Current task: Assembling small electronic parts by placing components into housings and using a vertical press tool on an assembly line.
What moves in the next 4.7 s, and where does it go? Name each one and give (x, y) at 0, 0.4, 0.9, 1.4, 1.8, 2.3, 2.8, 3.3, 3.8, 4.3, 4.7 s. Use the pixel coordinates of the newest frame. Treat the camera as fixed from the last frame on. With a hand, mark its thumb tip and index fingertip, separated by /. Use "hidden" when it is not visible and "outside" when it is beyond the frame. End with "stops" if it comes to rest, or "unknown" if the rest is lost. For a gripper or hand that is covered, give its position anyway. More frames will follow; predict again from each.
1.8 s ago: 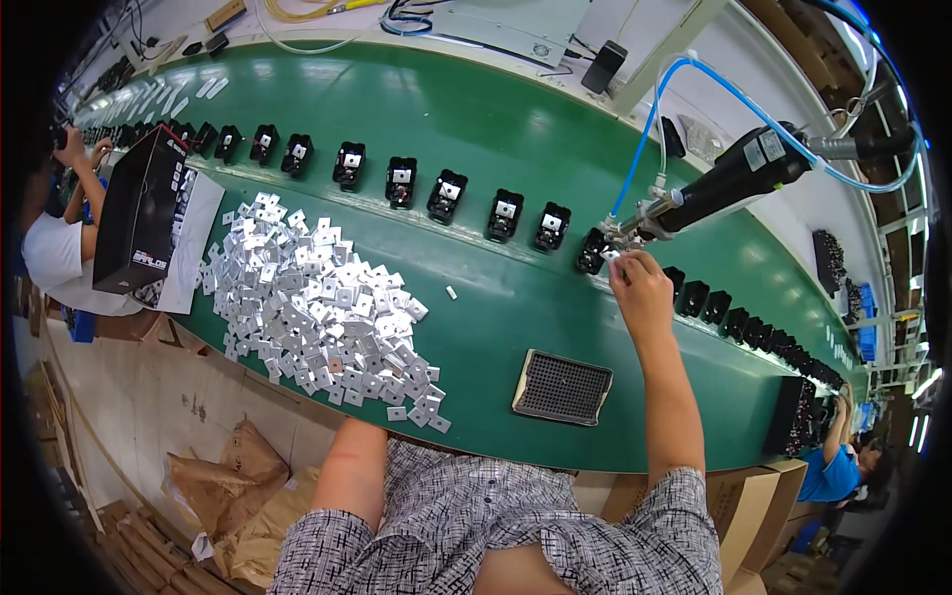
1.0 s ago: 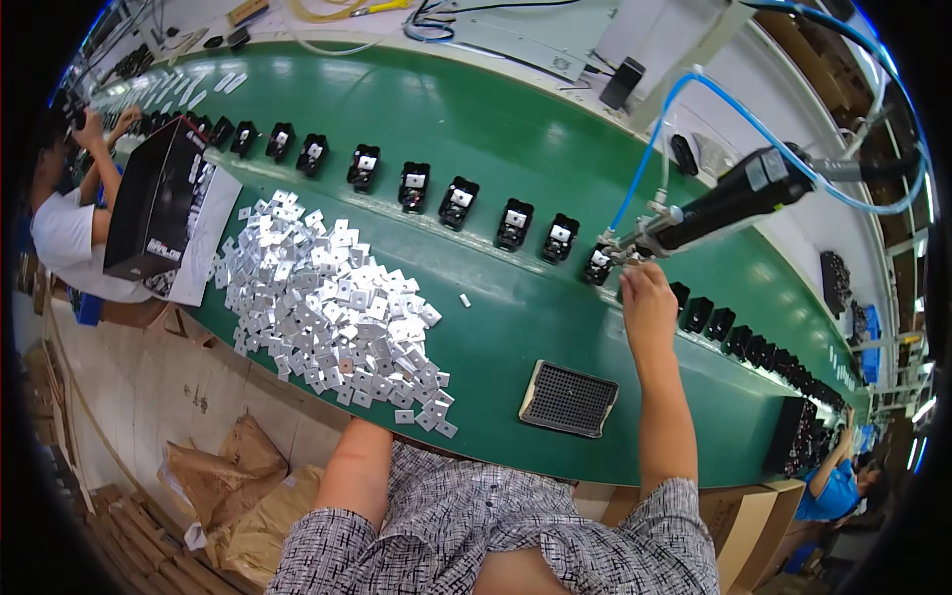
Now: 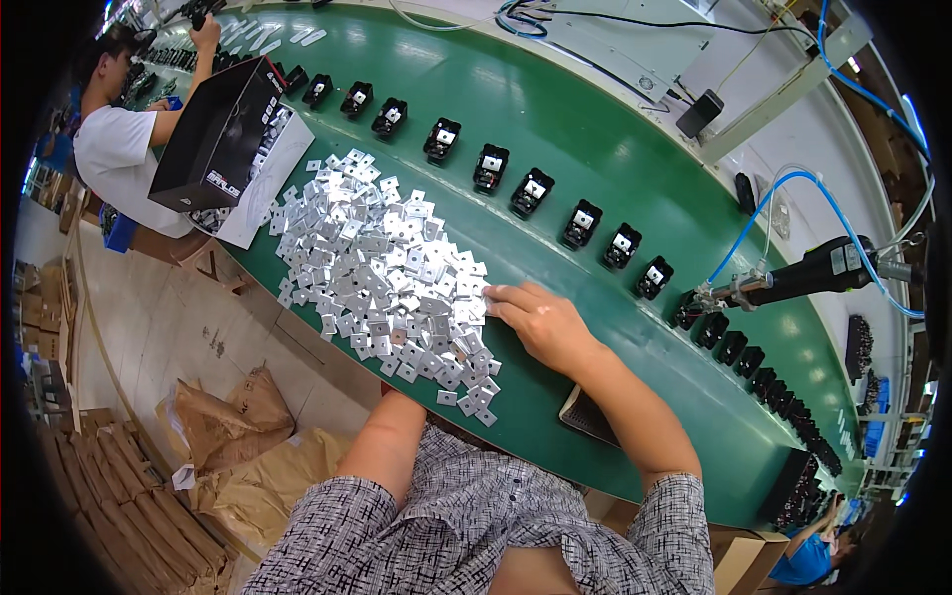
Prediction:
small square metal plate: (489, 297) (488, 308) (633, 338) (716, 309) (693, 303) stops
small square metal plate: hidden hidden hidden hidden hidden hidden (436, 249) (446, 262) (573, 369) (698, 314) (692, 304)
left hand: (390, 298)/(433, 266) (402, 303)/(432, 281) (428, 295)/(476, 273) (443, 350)/(447, 324) (371, 373)/(358, 351) (431, 311)/(432, 293) (443, 288)/(440, 278) (447, 296)/(455, 280) (555, 370)/(551, 357) (445, 285)/(454, 272) (500, 325)/(508, 311)
right hand: (508, 317)/(503, 305) (501, 322)/(494, 312) (624, 357)/(621, 341) (700, 313)/(701, 312) (675, 304)/(676, 306) (689, 311)/(691, 308) (654, 404)/(663, 396) (583, 396)/(590, 384) (581, 383)/(590, 372) (694, 324)/(697, 319) (688, 312)/(689, 306)

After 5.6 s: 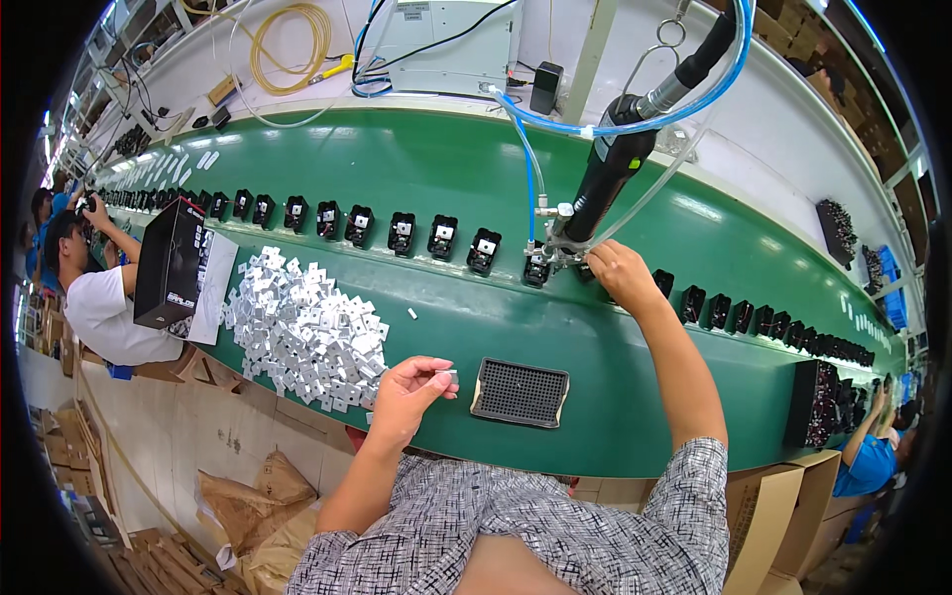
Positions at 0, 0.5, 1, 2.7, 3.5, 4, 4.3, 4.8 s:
small square metal plate: (588, 260) (577, 255) (550, 251) stops
small square metal plate: (448, 376) (450, 383) (485, 376) (633, 296) (600, 267) (579, 265) stops
small square metal plate: hidden hidden hidden (399, 417) (418, 422) (484, 391) (494, 397) (637, 277)
black plastic housing: (588, 266) (579, 258) (551, 256) stops
left hand: (446, 380)/(447, 366) (447, 386)/(448, 373) (475, 386)/(475, 368) (406, 425)/(398, 405) (415, 429)/(422, 411) (467, 389)/(488, 378) (485, 393)/(503, 379) (414, 425)/(419, 408)
right hand: (594, 265)/(590, 258) (586, 260)/(582, 253) (550, 338)/(549, 325) (647, 309)/(648, 298) (608, 275)/(609, 274) (522, 389)/(520, 376) (515, 407)/(513, 394) (647, 288)/(648, 283)

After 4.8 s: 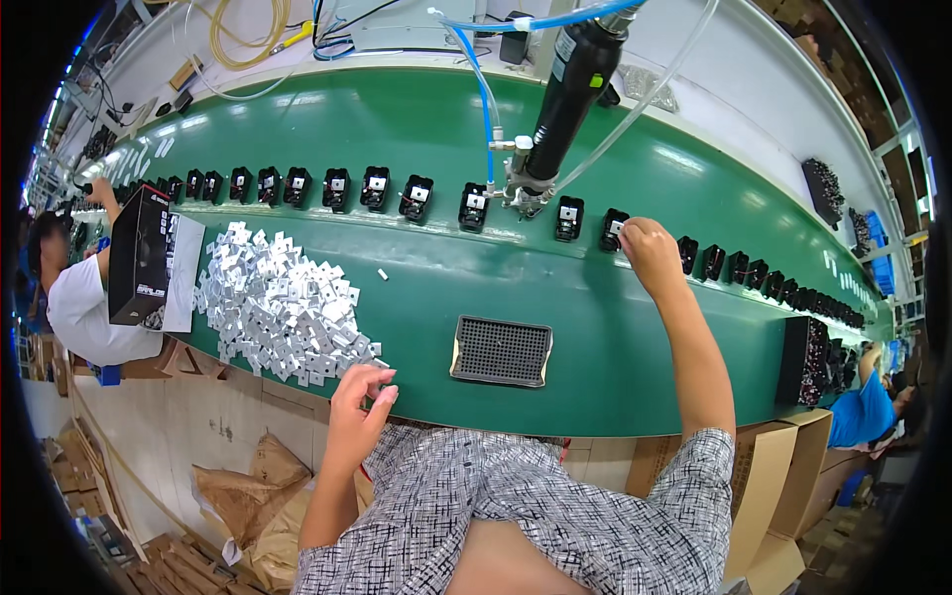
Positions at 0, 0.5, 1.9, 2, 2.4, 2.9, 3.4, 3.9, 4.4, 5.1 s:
small square metal plate: (617, 226) (616, 221) (581, 214) stops
small square metal plate: hidden hidden (611, 315) (604, 312) (611, 310) (633, 237) (629, 229) (627, 228) (616, 225) (616, 225)
small square metal plate: hidden hidden (373, 389) (371, 391) (368, 392) (389, 377) (431, 386) (445, 374) (474, 360) (487, 381)
left hand: (391, 393)/(394, 375) (367, 401)/(368, 388) (385, 398)/(369, 382) (377, 403)/(364, 386) (360, 399)/(362, 375) (371, 383)/(387, 360) (406, 366)/(438, 383) (434, 367)/(464, 371) (466, 370)/(474, 329) (472, 391)/(467, 348)
right hand: (628, 237)/(629, 233) (625, 230)/(625, 226) (614, 319)/(616, 308) (613, 326)/(613, 314) (628, 315)/(628, 307) (641, 247)/(642, 247) (637, 240)/(638, 243) (638, 239)/(636, 240) (544, 344)/(540, 329) (514, 381)/(506, 375)

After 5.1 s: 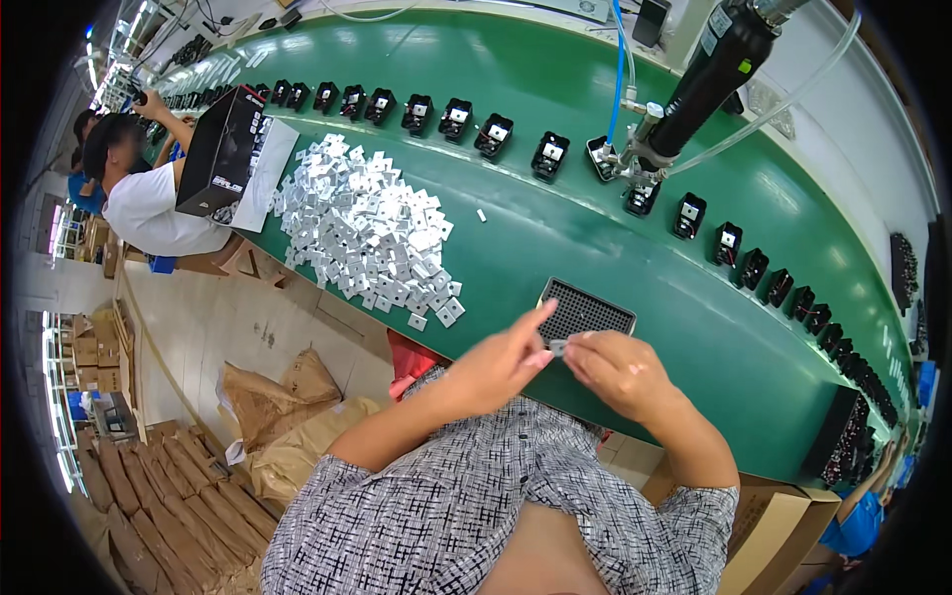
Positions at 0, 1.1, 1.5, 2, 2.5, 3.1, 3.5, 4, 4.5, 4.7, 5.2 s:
small square metal plate: (558, 348) (744, 256) (738, 251) (729, 244) stops
small square metal plate: hidden hidden hidden (460, 306) (467, 304) (507, 290) (778, 283) (754, 268) (753, 260) stops
small square metal plate: hidden hidden hidden (447, 314) (448, 318) (445, 317) (463, 326) (513, 334) (593, 324) (617, 337) (795, 290)
left hand: (541, 353)/(548, 310) (455, 317)/(445, 295) (454, 321)/(443, 297) (453, 331)/(440, 311) (457, 335)/(443, 315) (448, 330)/(440, 315) (457, 338)/(462, 317) (504, 337)/(515, 309) (576, 338)/(587, 307) (593, 348)/(605, 317) (502, 307)/(509, 286)
right hand: (585, 355)/(580, 347) (748, 267)/(748, 267) (730, 267)/(730, 260) (468, 313)/(469, 305) (471, 316)/(469, 305) (517, 307)/(512, 292) (778, 293)/(781, 290) (759, 276)/(759, 274) (679, 328)/(688, 315) (622, 359)/(631, 345) (795, 304)/(796, 301)

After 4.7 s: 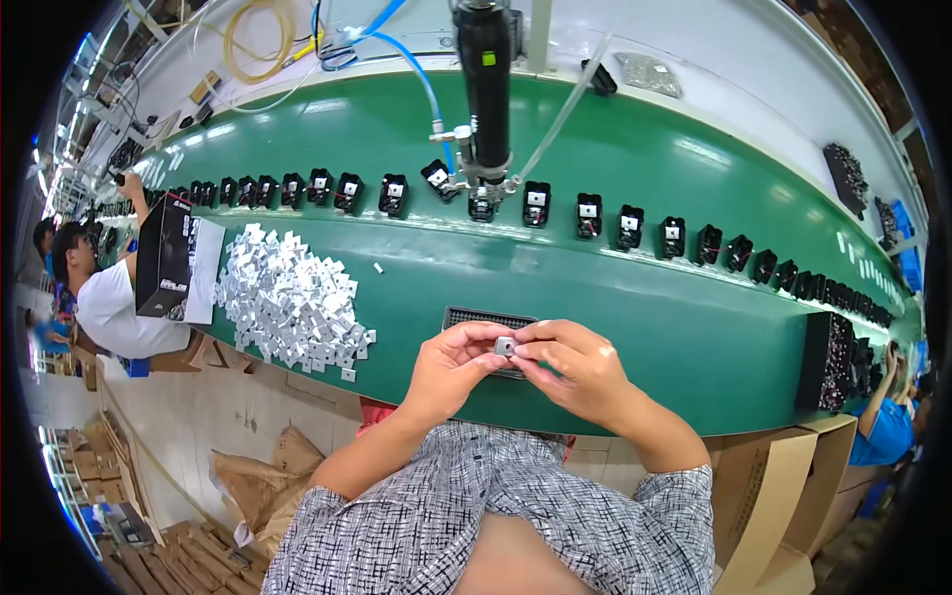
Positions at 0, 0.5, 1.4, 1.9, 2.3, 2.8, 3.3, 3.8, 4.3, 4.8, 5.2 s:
small square metal plate: (506, 347) (714, 240) (702, 234) (677, 231) stops
small square metal plate: hidden hidden hidden hidden (363, 332) (383, 336) (399, 335) (647, 245) (726, 247) (717, 237) (712, 234)
small square metal plate: hidden hidden (351, 375) (351, 375) (357, 379) (347, 379) (322, 377) (340, 373) (362, 368) (386, 362) (434, 363)
left hand: (498, 362)/(501, 331) (408, 346)/(410, 326) (329, 383)/(324, 368) (366, 378)/(345, 373) (375, 383)/(358, 374) (367, 383)/(351, 372) (334, 382)/(337, 370) (360, 359)/(349, 337) (357, 354)/(348, 335) (389, 377)/(379, 352) (423, 380)/(422, 349)
right hand: (523, 365)/(523, 350) (720, 253)/(720, 250) (708, 244)/(705, 238) (449, 360)/(441, 347) (374, 338)/(369, 322) (402, 339)/(396, 328) (424, 339)/(415, 332) (663, 263)/(664, 251) (732, 258)/(733, 250) (716, 247)/(717, 243) (717, 245)/(715, 242)

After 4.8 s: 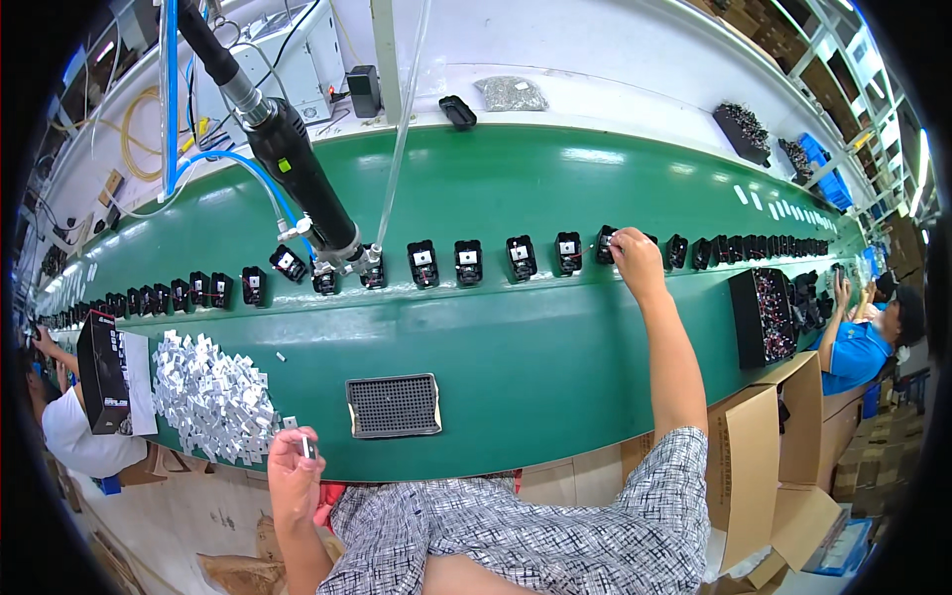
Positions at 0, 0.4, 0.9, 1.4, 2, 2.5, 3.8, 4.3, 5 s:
small square metal plate: (305, 445) (343, 439) (423, 404) (524, 321) (639, 248) (631, 244) hidden (627, 245) (627, 245)
small square metal plate: hidden hidden hidden (424, 396) (346, 420) (342, 424) (380, 416) (462, 402) (495, 394)
left hand: (316, 457)/(301, 435) (344, 454)/(336, 426) (424, 412)/(427, 376) (432, 404)/(437, 370) (351, 420)/(345, 385) (347, 426)/(341, 394) (379, 428)/(373, 395) (460, 416)/(467, 388) (495, 394)/(501, 384)
right hand: (614, 249)/(614, 244) (615, 246)/(613, 243) (466, 407)/(461, 396) (544, 331)/(536, 320) (646, 256)/(646, 250) (643, 252)/(640, 247) (607, 251)/(599, 226) (482, 406)/(473, 395) (522, 398)/(518, 377)

